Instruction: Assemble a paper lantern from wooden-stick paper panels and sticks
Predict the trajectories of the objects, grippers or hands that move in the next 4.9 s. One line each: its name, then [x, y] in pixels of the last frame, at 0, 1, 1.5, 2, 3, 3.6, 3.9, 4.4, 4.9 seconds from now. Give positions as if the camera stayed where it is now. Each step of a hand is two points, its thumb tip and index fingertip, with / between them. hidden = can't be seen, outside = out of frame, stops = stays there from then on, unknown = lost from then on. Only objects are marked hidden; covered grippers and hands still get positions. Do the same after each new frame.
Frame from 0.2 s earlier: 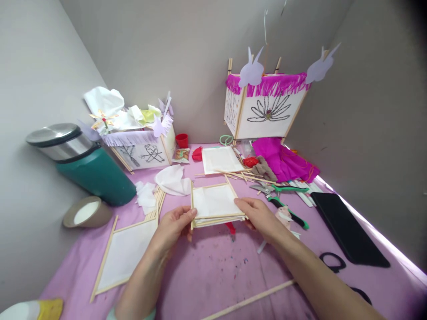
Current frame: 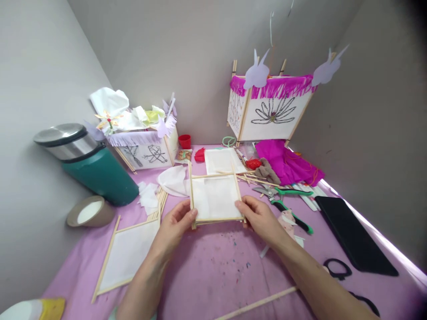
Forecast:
white paper panel with wooden stick frame: [215, 197] [233, 214] [234, 229] [215, 205] [206, 202] [208, 215] [188, 246] [186, 245] [185, 243]
white paper panel with wooden stick frame: [216, 201] [236, 223] [242, 248] [213, 206] [259, 199] [252, 191] [247, 191] [238, 208] [249, 235]
red paper scrap: [233, 231] [233, 231] [242, 178] [264, 151] stops
left hand: [199, 210]/[200, 202] [199, 221]/[209, 216] [198, 224]/[213, 221] [212, 229]/[210, 224] [191, 215]/[188, 219] [190, 216]/[191, 220] [191, 219]/[194, 213] unknown
right hand: [237, 203]/[239, 213] [253, 209]/[239, 202] [254, 173]/[247, 176] [237, 223]/[237, 222] [276, 216]/[271, 215] [260, 209]/[258, 214] [263, 212]/[259, 214] [268, 210]/[260, 206] [260, 212]/[250, 213]

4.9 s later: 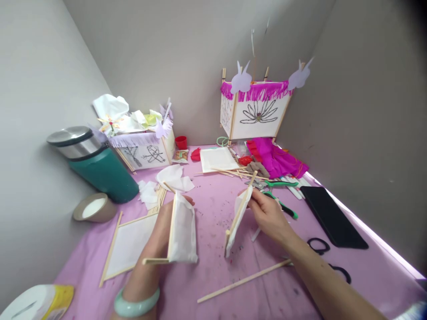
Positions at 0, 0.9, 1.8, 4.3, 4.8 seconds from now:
white paper panel with wooden stick frame: [183, 229] [194, 199] [194, 200] hidden [190, 210]
white paper panel with wooden stick frame: [239, 219] [236, 196] [236, 195] [235, 213] [235, 213]
left hand: [182, 204]/[185, 200] [178, 203]/[178, 206] [176, 201]/[177, 205] unknown
right hand: [248, 198]/[240, 200] [257, 190]/[250, 189] [254, 188]/[247, 186] [223, 225]/[222, 225] [205, 238]/[207, 246]

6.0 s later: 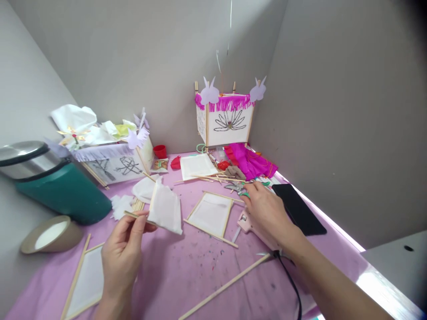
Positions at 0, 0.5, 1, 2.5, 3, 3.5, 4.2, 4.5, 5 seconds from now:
white paper panel with wooden stick frame: [165, 208] [158, 210] [159, 213] [154, 208] [153, 208] [154, 209] [156, 211] stops
pink hot glue gun: [252, 225] [263, 226] hidden [161, 237] [157, 237] [168, 237] [182, 237] [188, 236] [198, 233]
left hand: [144, 217]/[146, 214] [135, 218]/[137, 216] [135, 222]/[141, 220] [137, 227]/[145, 230] [137, 227]/[140, 223] [136, 227]/[140, 224] [135, 227]/[138, 225] stops
right hand: [246, 198]/[247, 197] [269, 235]/[266, 216] unknown

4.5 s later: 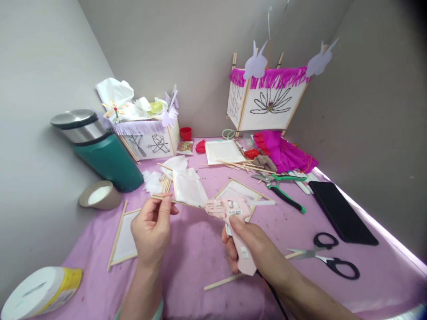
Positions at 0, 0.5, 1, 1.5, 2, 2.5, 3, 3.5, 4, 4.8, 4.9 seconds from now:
white paper panel with wooden stick frame: [189, 188] [190, 190] [191, 190] [191, 191] [196, 193] [196, 193] [196, 193] [197, 193] [222, 219] [216, 229] [217, 230]
white paper panel with wooden stick frame: [239, 196] [239, 196] [239, 196] [239, 196] [239, 196] [239, 196] [238, 191] [244, 188] [254, 190] [226, 192] [223, 190]
pink hot glue gun: [232, 215] [239, 215] [242, 216] [262, 233] [292, 230] stops
left hand: [169, 199]/[171, 197] [168, 198]/[170, 198] [168, 198]/[169, 196] [168, 198]/[168, 197] [182, 202]/[181, 203] [183, 207]/[184, 209] [183, 207]/[185, 208] [183, 204]/[184, 205] [195, 224]/[189, 222] [197, 214]/[195, 213] [195, 214]/[193, 212]
right hand: [230, 213]/[224, 240] [236, 214]/[232, 241] [242, 216]/[236, 242] [256, 239]/[264, 245] [283, 199]/[282, 205] [267, 184]/[255, 174] [261, 176]/[252, 180] [260, 155]/[255, 170] [249, 150]/[261, 168] [259, 148]/[237, 157] [255, 186]/[241, 181]

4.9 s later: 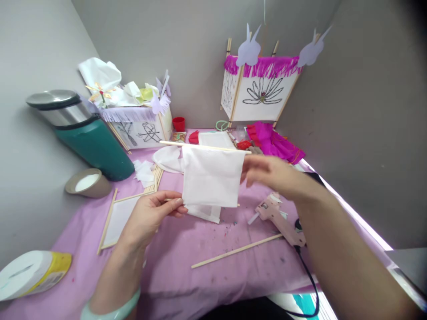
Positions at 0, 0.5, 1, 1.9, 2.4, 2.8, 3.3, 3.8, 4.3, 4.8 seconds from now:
white paper panel with wooden stick frame: [206, 213] [197, 216] [197, 216] hidden hidden hidden [199, 217] [200, 218] [207, 201] [214, 186]
white paper panel with wooden stick frame: [212, 177] [208, 191] [204, 192] [202, 196] [201, 195] [202, 194] [202, 196] [202, 197] [201, 194] [196, 197]
left hand: [184, 199]/[183, 198] [179, 201]/[181, 202] [178, 203]/[181, 203] [176, 206]/[180, 208] [176, 206]/[180, 207] [176, 206]/[180, 207] [176, 207]/[179, 209] [175, 206]/[179, 208] [176, 206]/[179, 209] [176, 210]/[180, 208]
right hand: [241, 170]/[229, 167] [223, 214]/[222, 218] [220, 213]/[221, 218] [219, 214]/[220, 220] [219, 213]/[222, 221] [225, 220]/[221, 223] [224, 221]/[222, 225] [225, 181]/[224, 179] [216, 196]/[219, 194] [215, 212]/[222, 217]

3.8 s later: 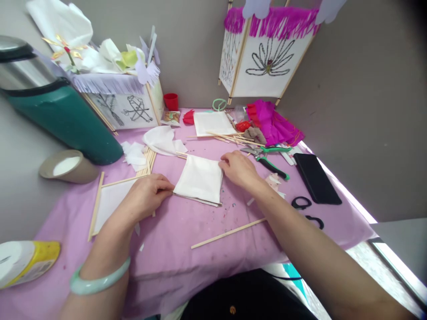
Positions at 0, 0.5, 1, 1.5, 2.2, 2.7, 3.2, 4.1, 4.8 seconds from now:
white paper panel with wooden stick frame: [198, 201] [206, 184] [213, 168] hidden hidden hidden hidden hidden hidden
white paper panel with wooden stick frame: [199, 180] [199, 176] [194, 179] [197, 174] [196, 173] [196, 173] [197, 174] [197, 175] [198, 171]
left hand: [171, 190]/[176, 192] [172, 190]/[175, 192] [172, 193]/[176, 192] [172, 191]/[175, 192] [172, 191]/[175, 191] [173, 191]/[175, 191] [168, 193]/[176, 190] [174, 191]/[172, 195] [164, 185]/[170, 187]
right hand: [224, 163]/[222, 161] [217, 177]/[219, 175] [215, 194]/[222, 199] [224, 200]/[221, 203] [223, 199]/[220, 202] [224, 202]/[220, 202] [215, 200]/[220, 201] [224, 192]/[226, 183] [222, 158]/[216, 158]

